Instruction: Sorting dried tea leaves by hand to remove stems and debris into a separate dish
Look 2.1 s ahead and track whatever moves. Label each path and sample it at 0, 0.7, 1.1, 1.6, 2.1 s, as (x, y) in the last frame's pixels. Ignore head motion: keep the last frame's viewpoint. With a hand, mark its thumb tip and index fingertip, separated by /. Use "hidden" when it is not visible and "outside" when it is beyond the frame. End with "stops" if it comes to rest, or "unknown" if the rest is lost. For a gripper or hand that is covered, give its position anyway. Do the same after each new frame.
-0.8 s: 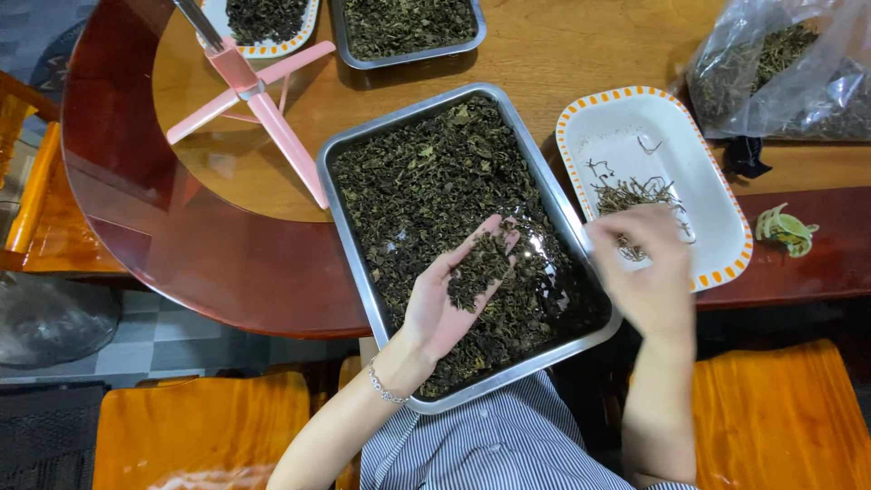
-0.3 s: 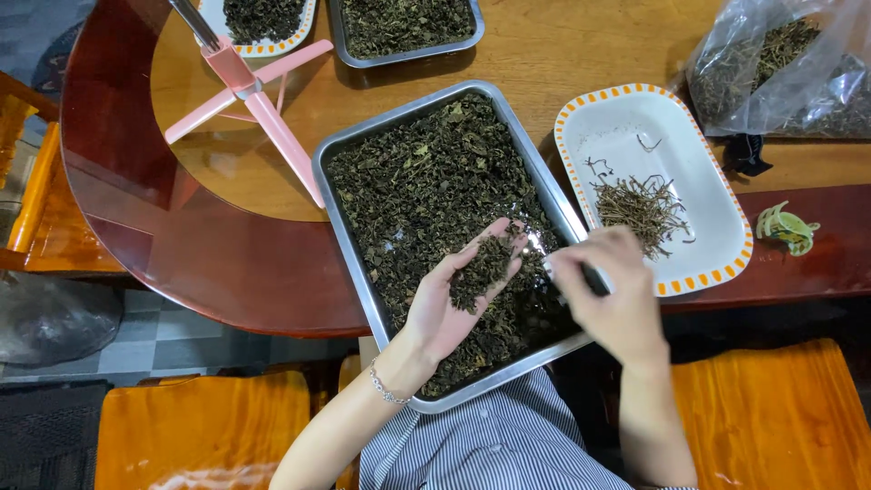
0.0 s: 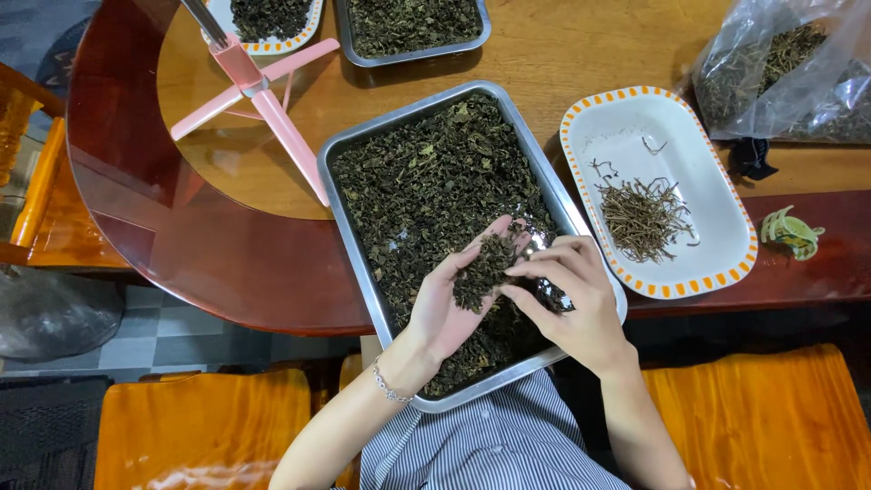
large clump of dried tea leaves: hidden hidden hidden (484, 284) (478, 263)
left hand: (478, 246)/(504, 215) (475, 244)/(504, 218) (463, 317)/(458, 238) (473, 330)/(468, 238) (470, 258)/(463, 236)
right hand: (509, 282)/(512, 269) (535, 261)/(533, 257) (544, 306)/(547, 262) (481, 335)/(487, 240) (493, 249)/(495, 248)

